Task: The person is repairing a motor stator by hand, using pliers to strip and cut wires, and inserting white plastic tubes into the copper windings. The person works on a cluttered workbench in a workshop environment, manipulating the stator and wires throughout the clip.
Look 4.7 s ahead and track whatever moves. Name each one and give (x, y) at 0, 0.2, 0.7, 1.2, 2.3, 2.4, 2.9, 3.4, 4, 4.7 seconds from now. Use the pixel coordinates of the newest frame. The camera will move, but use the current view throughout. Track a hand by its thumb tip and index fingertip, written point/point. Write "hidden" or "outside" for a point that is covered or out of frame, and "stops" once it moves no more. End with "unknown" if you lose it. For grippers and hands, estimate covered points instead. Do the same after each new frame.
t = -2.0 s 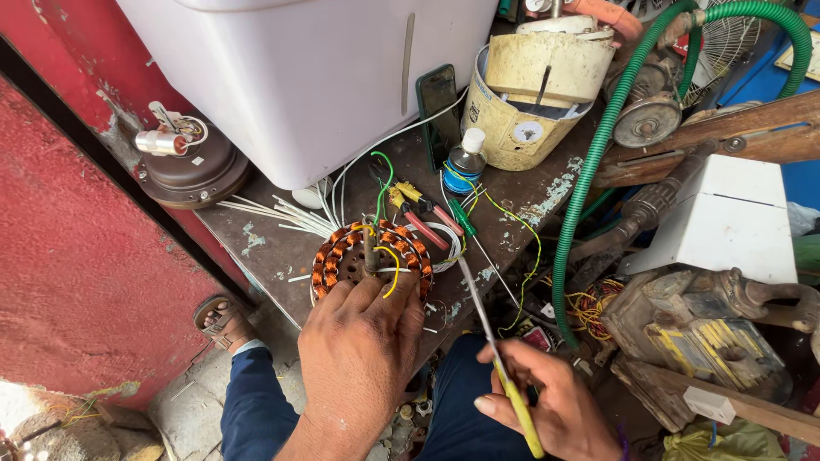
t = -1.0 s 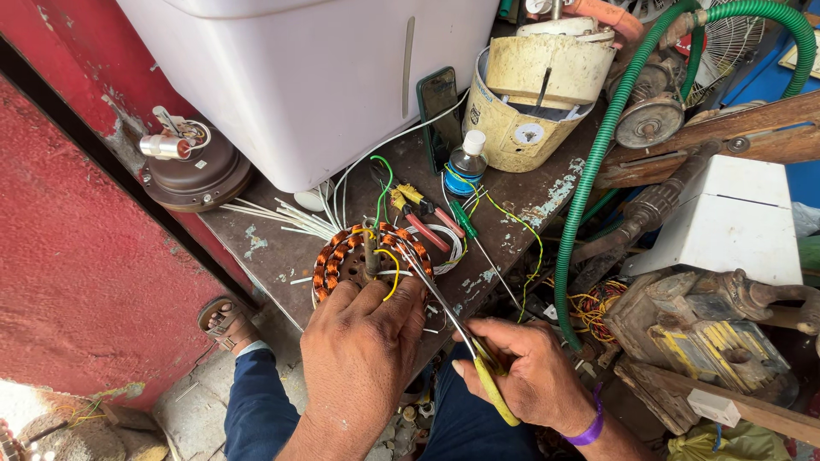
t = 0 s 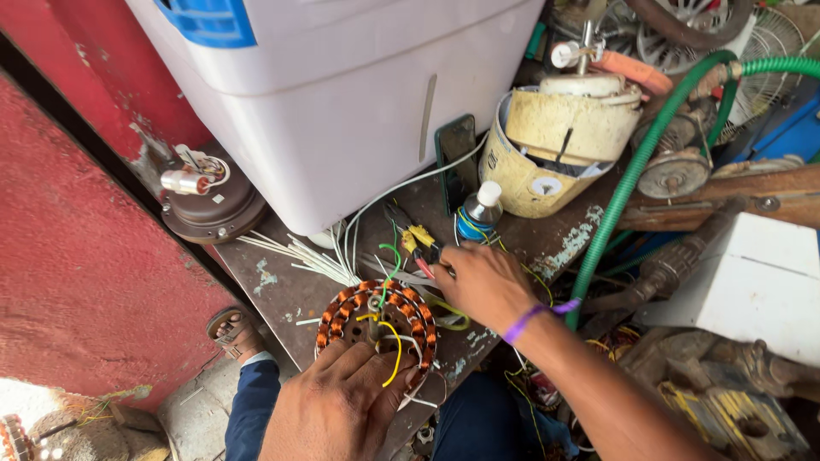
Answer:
copper-wound motor stator with lead wires: (375, 330) (380, 330) (381, 324) (372, 324) (405, 313) (397, 324) (382, 329) (385, 326) (383, 330) (372, 339)
yellow-handled scissors: (429, 295) (412, 279) stops
pliers with red and yellow handles: (415, 239) (416, 233) (427, 213) (486, 263) hidden hidden (529, 382) (535, 420) (460, 275) (407, 280)
left hand: (403, 384)/(404, 359) (399, 390)/(398, 361) (396, 391)/(405, 356) (393, 391)/(396, 359) (423, 390)/(432, 371) (406, 418)/(410, 402) (400, 402)/(396, 387) (397, 405)/(396, 388) (399, 401)/(409, 340) (373, 369)/(373, 339)
right hand: (436, 272)/(450, 272) (413, 261)/(440, 249) (435, 234)/(439, 232) (526, 294)/(499, 266) unknown

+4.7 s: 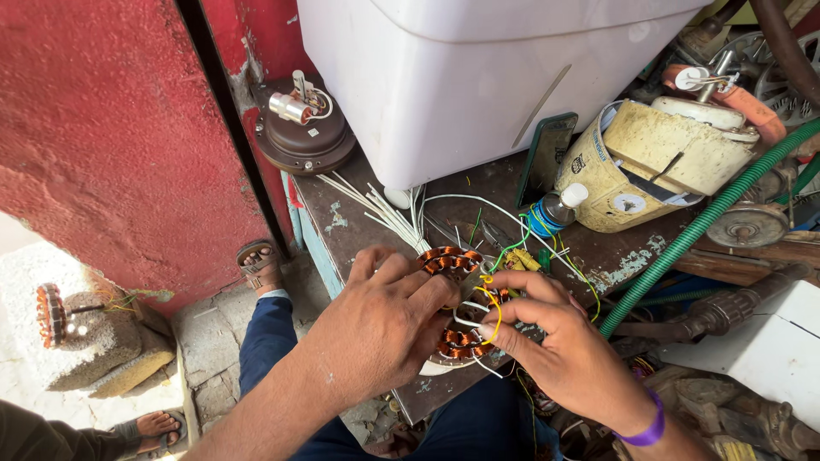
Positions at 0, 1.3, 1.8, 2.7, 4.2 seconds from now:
left hand: (443, 333)/(450, 305) (448, 322)/(449, 272) (456, 314)/(459, 276) (476, 347)/(478, 324) (471, 304)/(462, 266)
right hand: (487, 336)/(489, 327) (478, 306)/(490, 325) (468, 302)/(493, 324) (487, 301)/(482, 308) (477, 295)/(491, 317)

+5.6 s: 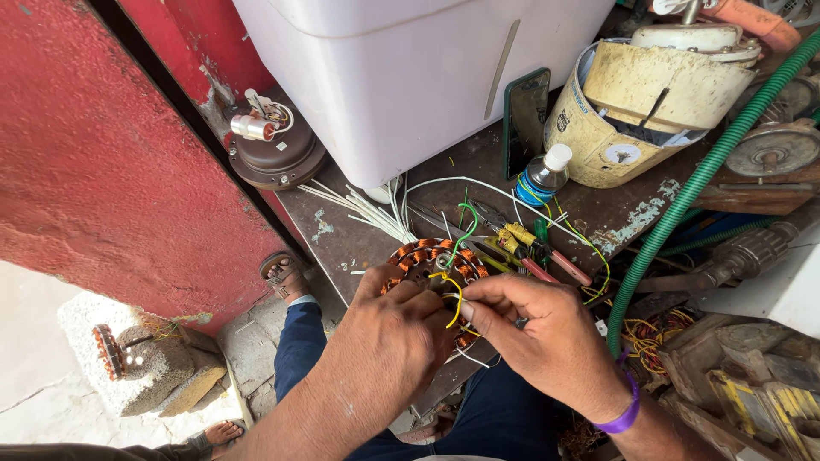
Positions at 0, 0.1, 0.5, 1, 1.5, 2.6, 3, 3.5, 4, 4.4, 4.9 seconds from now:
copper-wound motor stator with lead wires: (436, 292) (433, 292) (426, 295) (433, 303) (425, 305) (425, 301) (424, 305) (427, 309) (429, 309) (434, 303) (428, 295)
left hand: (437, 356)/(439, 340) (438, 357)/(438, 340) (429, 282)/(421, 248) (432, 278)/(435, 250) (434, 268)/(426, 243) (431, 294)/(444, 255) (438, 301)/(442, 257) (431, 291)/(439, 250) (433, 293)/(437, 251) (437, 284)/(440, 250) (393, 289)/(381, 268)
right hand: (470, 314)/(464, 296) (473, 312)/(466, 296) (466, 313)/(469, 296) (450, 309)/(454, 296) (451, 311)/(463, 304) (450, 308)/(449, 285) (438, 304)/(452, 294) (461, 300)/(459, 278) (451, 310)/(458, 297) (447, 304)/(451, 295) (490, 306)/(487, 288)

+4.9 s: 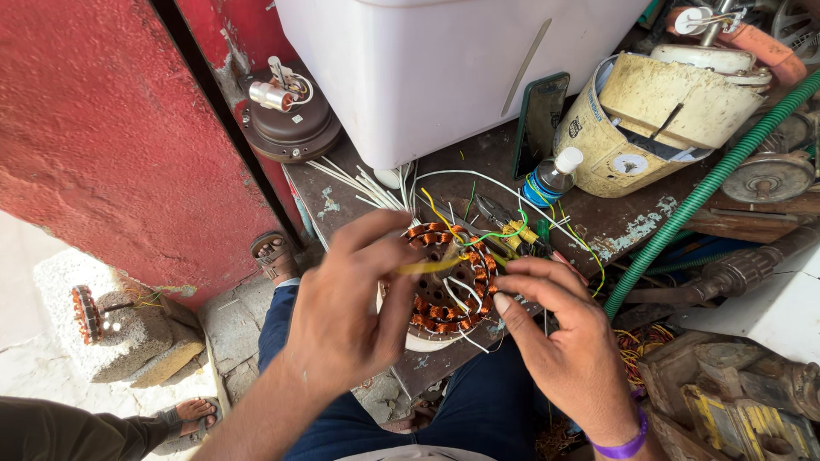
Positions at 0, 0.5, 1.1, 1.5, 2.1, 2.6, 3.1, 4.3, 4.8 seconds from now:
copper-wound motor stator with lead wires: (438, 282) (435, 282) (429, 284) (434, 284) (433, 282) (433, 266) (444, 283) (420, 296) (411, 300)
left hand: (409, 270)/(402, 247) (406, 312)/(419, 291) (393, 314)/(415, 281) (425, 332)/(435, 303) (410, 327)/(445, 284) (422, 329)/(436, 311) (427, 340)/(426, 327) (431, 359)/(430, 335) (414, 342)/(420, 330)
right hand: (500, 298)/(498, 280) (475, 303)/(473, 284) (454, 317)/(468, 307) (487, 291)/(499, 274) (495, 301)/(505, 286) (503, 309)/(509, 303) (499, 327)/(507, 317) (448, 364)/(460, 356) (458, 363)/(481, 337)

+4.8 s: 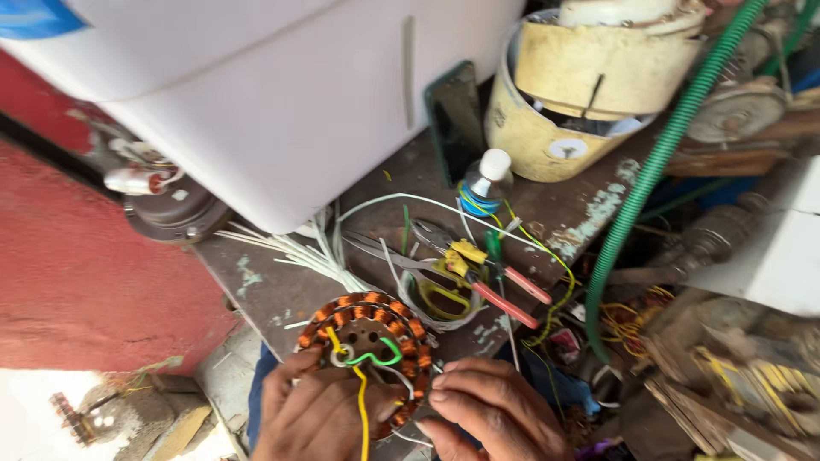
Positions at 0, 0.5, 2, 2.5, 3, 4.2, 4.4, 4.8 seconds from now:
copper-wound motor stator with lead wires: (364, 355) (371, 345) (368, 337) (363, 340) (358, 334) (368, 332) (370, 363) (357, 371)
yellow-handled scissors: (418, 268) (418, 268) (443, 274) (588, 324) (469, 412) (471, 264) (449, 292) (465, 283)
left hand: (376, 401)/(377, 390) (405, 421)/(414, 377) (421, 393)/(421, 348) (419, 392)/(427, 341) (420, 406)/(434, 332) (381, 411)/(391, 341) (339, 410)/(372, 333) (325, 353)/(360, 298)
right hand: (422, 426)/(438, 394) (431, 401)/(438, 393) (479, 301)/(462, 260) (505, 326)/(537, 283) outside/(456, 392) (491, 296)/(491, 269) (475, 334)/(473, 295) (458, 342)/(461, 309)

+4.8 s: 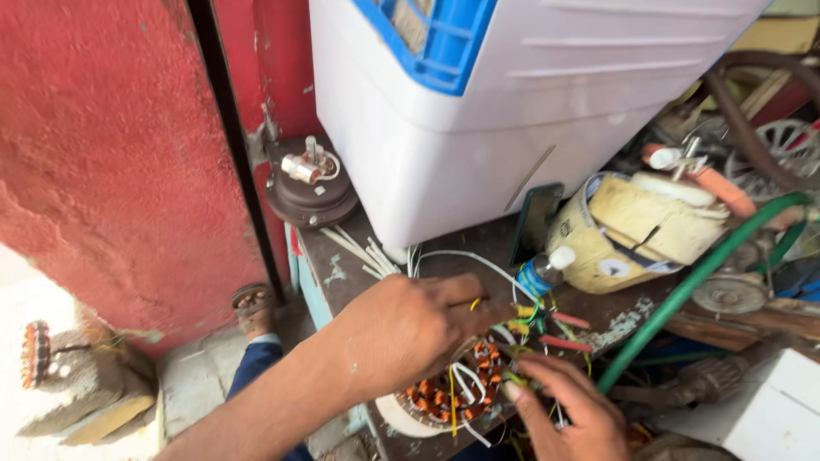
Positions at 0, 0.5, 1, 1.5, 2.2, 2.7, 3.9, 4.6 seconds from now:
copper-wound motor stator with lead wires: (446, 378) (463, 371) (463, 371) (463, 371) (487, 367) (468, 360) (452, 354) (451, 356)
short white plastic tube: hidden hidden (390, 345) (453, 396) outside (536, 381) (563, 370) (556, 373)
left hand: (467, 343)/(506, 312) (411, 313)/(433, 304) (378, 354)/(375, 349) (358, 444)/(355, 431) (466, 449)/(502, 430) (487, 411)/(509, 379) (498, 387)/(498, 368) (493, 395)/(501, 374)
right hand: (511, 389)/(518, 362) (612, 424)/(626, 395) outside/(605, 456) outside outside/(592, 459) (515, 404)/(524, 376) (556, 375)/(605, 340) (556, 377)/(584, 349)

